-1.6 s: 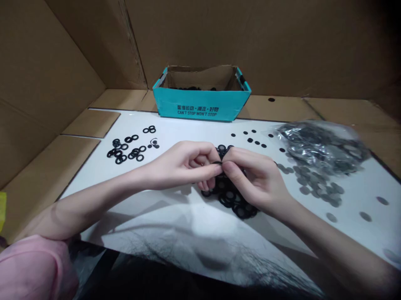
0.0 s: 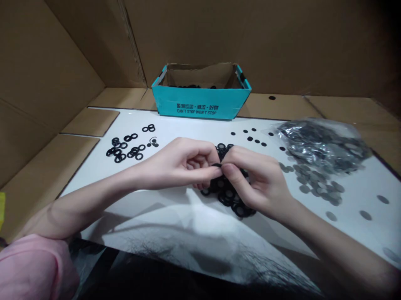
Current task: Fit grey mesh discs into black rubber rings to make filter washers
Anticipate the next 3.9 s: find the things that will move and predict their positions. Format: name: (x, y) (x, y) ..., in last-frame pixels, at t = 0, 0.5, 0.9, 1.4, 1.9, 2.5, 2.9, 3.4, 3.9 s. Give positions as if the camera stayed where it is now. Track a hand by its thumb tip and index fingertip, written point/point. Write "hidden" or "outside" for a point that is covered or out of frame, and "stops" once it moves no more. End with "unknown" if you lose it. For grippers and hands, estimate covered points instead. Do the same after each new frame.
black rubber ring with mesh: (218, 165) (227, 164) (224, 165) (221, 172) (220, 164) (221, 167) (223, 168) (224, 169) hidden
left hand: (223, 175)/(214, 178) (229, 181)/(223, 162) (227, 178)/(225, 162) (227, 168)/(205, 179) (229, 149)/(203, 173) (233, 159)/(222, 171) (234, 164)/(224, 178) (234, 163)/(222, 178) (181, 129)/(181, 122)
right hand: (222, 166)/(229, 183) (230, 155)/(232, 176) (226, 161)/(221, 172) (216, 170)/(225, 183) (218, 169)/(220, 161) (220, 170)/(216, 161) (220, 169)/(217, 164) (221, 168)/(217, 164) (239, 161)/(230, 153)

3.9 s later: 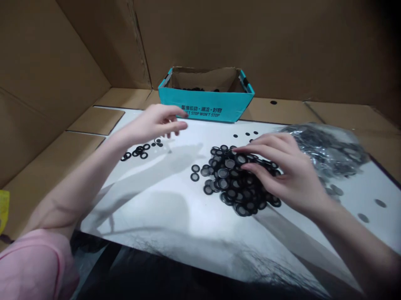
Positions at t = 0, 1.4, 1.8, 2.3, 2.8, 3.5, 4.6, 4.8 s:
black rubber ring: hidden hidden hidden (142, 142) (145, 138) (187, 146) (214, 167) (214, 167)
grey mesh disc: hidden hidden hidden hidden (298, 173) (272, 163) (215, 165) (214, 167)
left hand: (186, 130)/(186, 123) (140, 148)/(138, 145) (142, 147)/(140, 143) (144, 145)/(142, 142) (146, 143)/(145, 143) (188, 148)/(184, 148) (219, 173)/(212, 170) (217, 176)/(211, 174)
right hand: (242, 162)/(234, 154) (306, 184)/(312, 184) (299, 179)/(303, 176) (311, 178)/(314, 176) (305, 174)/(308, 173) (272, 168)/(274, 167) (214, 163)/(223, 181) (216, 162)/(228, 181)

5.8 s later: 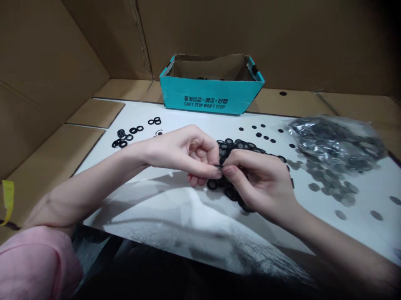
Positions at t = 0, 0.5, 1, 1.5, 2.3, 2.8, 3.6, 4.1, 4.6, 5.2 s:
black rubber ring: (219, 167) (225, 158) (217, 168) (229, 155) (229, 162) (228, 156) (228, 155) (224, 162) (233, 161) (228, 160)
grey mesh disc: (219, 167) (225, 158) (217, 168) (229, 155) (229, 162) (228, 156) (228, 155) (224, 162) (233, 161) (228, 160)
left hand: (220, 182)/(209, 175) (227, 165)/(221, 166) (220, 178)/(213, 178) (233, 163)/(225, 166) (236, 172)/(224, 174) (234, 163)/(227, 165) (234, 162)/(227, 165) (226, 170)/(220, 172) (236, 176)/(223, 165) (221, 166)/(221, 169)
right hand: (221, 164)/(233, 187) (229, 155)/(237, 176) (223, 164)/(228, 179) (234, 156)/(245, 177) (235, 158)/(240, 178) (234, 156)/(245, 175) (235, 156)/(242, 173) (230, 161)/(236, 177) (235, 152)/(237, 172) (231, 164)/(226, 172)

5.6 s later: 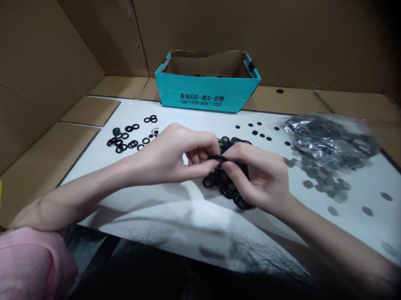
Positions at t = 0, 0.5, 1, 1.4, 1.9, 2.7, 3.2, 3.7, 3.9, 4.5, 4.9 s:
black rubber ring: (217, 158) (224, 169) (221, 171) (218, 168) (226, 153) (218, 151) (217, 155) (221, 154) (229, 153) hidden hidden
grey mesh disc: (217, 158) (224, 169) (221, 171) (218, 168) (226, 153) (218, 151) (217, 155) (221, 154) (229, 153) hidden hidden
left hand: (214, 165)/(213, 169) (225, 177)/(233, 171) (226, 180)/(227, 175) (228, 165)/(203, 171) (226, 150)/(212, 168) (219, 144)/(201, 159) (219, 150)/(205, 163) (221, 153)/(209, 166) (209, 136)/(196, 149) (150, 147)/(142, 138) (146, 150)/(140, 143)
right hand: (224, 162)/(220, 170) (223, 166)/(218, 171) (220, 169)/(216, 171) (213, 165)/(219, 170) (220, 156)/(223, 156) (217, 158)/(221, 160) (219, 158)/(220, 163) (221, 157)/(223, 162) (232, 152)/(232, 150) (274, 159)/(272, 159) (354, 191)/(342, 187)

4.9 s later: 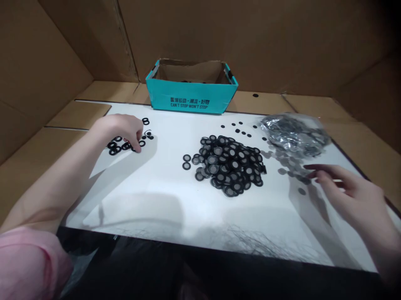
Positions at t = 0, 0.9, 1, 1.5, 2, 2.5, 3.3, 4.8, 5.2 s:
black rubber ring: (136, 148) (144, 131) (147, 130) (149, 129) (178, 138) (196, 158) (202, 144) (204, 160) (203, 159)
grey mesh disc: hidden hidden hidden (294, 153) (256, 148) (201, 157) (204, 148) (207, 166) (206, 165)
left hand: (140, 151)/(134, 145) (142, 137)/(145, 132) (144, 136)/(145, 133) (149, 136)/(145, 134) (178, 148)/(174, 148) (199, 171)/(196, 165) (206, 151)/(202, 154) (203, 169)/(194, 173) (202, 169)/(200, 169)
right hand: (315, 174)/(307, 171) (293, 159)/(291, 154) (293, 159)/(292, 153) (295, 157)/(296, 153) (255, 154)/(262, 146) (201, 162)/(205, 154) (200, 159)/(206, 155) (206, 173)/(215, 179) (206, 168)/(211, 177)

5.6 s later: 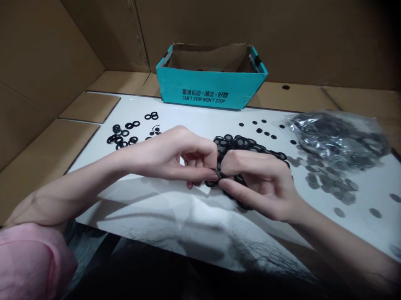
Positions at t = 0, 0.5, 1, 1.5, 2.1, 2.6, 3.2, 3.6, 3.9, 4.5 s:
black rubber ring: (218, 174) (222, 166) (222, 158) (216, 164) (227, 155) (219, 161) (222, 162) (221, 159) (222, 162) (224, 168)
grey mesh disc: (218, 174) (222, 166) (222, 158) (216, 164) (227, 155) (219, 161) (222, 162) (221, 159) (222, 162) (224, 168)
left hand: (215, 179)/(207, 183) (223, 173)/(215, 172) (223, 165)/(217, 166) (218, 171)/(213, 174) (233, 162)/(224, 164) (221, 170)/(215, 173) (226, 174)/(214, 175) (222, 171)/(214, 172) (225, 174)/(213, 175) (229, 187)/(227, 166)
right hand: (220, 180)/(228, 190) (225, 170)/(225, 183) (225, 163)/(226, 176) (222, 169)/(223, 179) (235, 161)/(235, 177) (224, 165)/(226, 179) (229, 163)/(231, 180) (228, 161)/(230, 179) (227, 163)/(229, 180) (227, 157)/(221, 175)

